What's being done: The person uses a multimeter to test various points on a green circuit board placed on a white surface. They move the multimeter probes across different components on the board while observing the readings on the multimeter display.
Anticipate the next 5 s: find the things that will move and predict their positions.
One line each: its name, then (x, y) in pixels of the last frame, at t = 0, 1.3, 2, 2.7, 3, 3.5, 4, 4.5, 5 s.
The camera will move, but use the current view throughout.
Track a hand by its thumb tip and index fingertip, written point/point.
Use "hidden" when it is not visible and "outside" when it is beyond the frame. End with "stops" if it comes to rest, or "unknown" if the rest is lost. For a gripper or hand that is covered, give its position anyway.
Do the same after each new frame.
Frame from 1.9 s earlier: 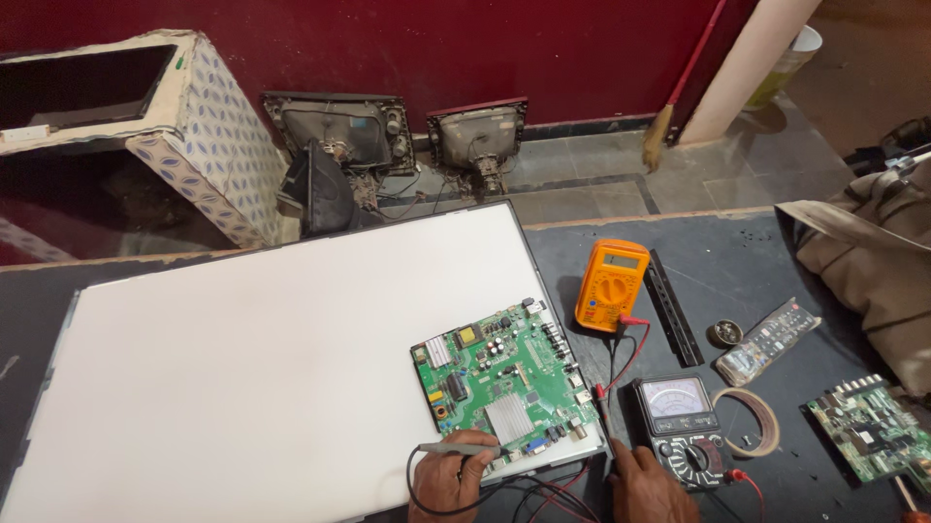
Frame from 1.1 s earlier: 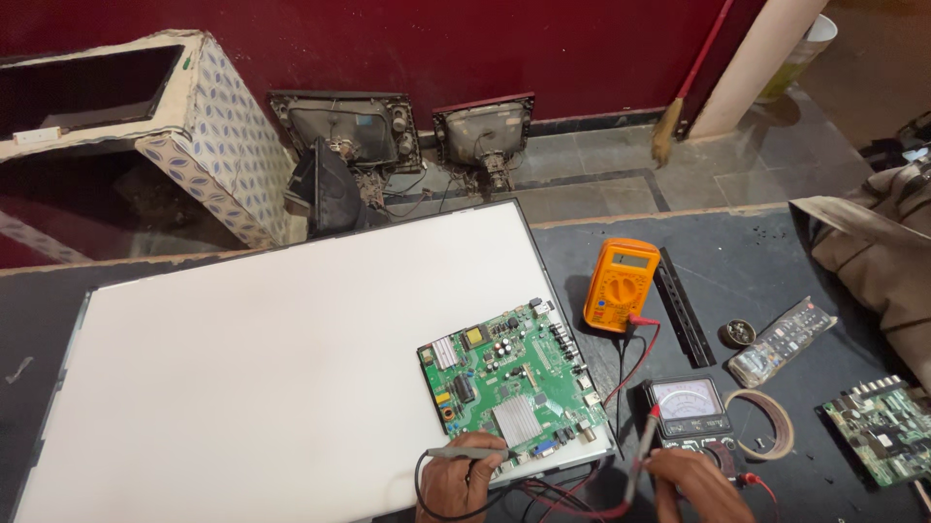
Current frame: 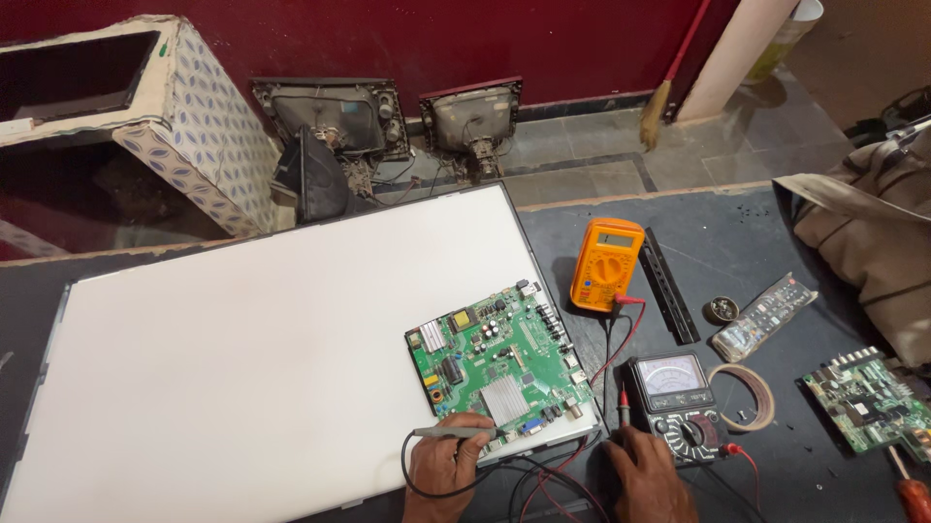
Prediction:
grey multimeter probe with red tip and lead: (624, 421) (633, 396) (590, 355) (567, 350) stops
grey multimeter probe with black tip and lead: (454, 431) (456, 438) (457, 455) (458, 461) stops
left hand: (486, 426)/(486, 428) (487, 432)/(487, 433) (490, 448)/(488, 445) (492, 452)/(490, 450) stops
right hand: (631, 482)/(602, 437) (617, 380)/(607, 367) (561, 339)/(559, 326) (544, 338)/(542, 324) (542, 343)/(539, 325) stops

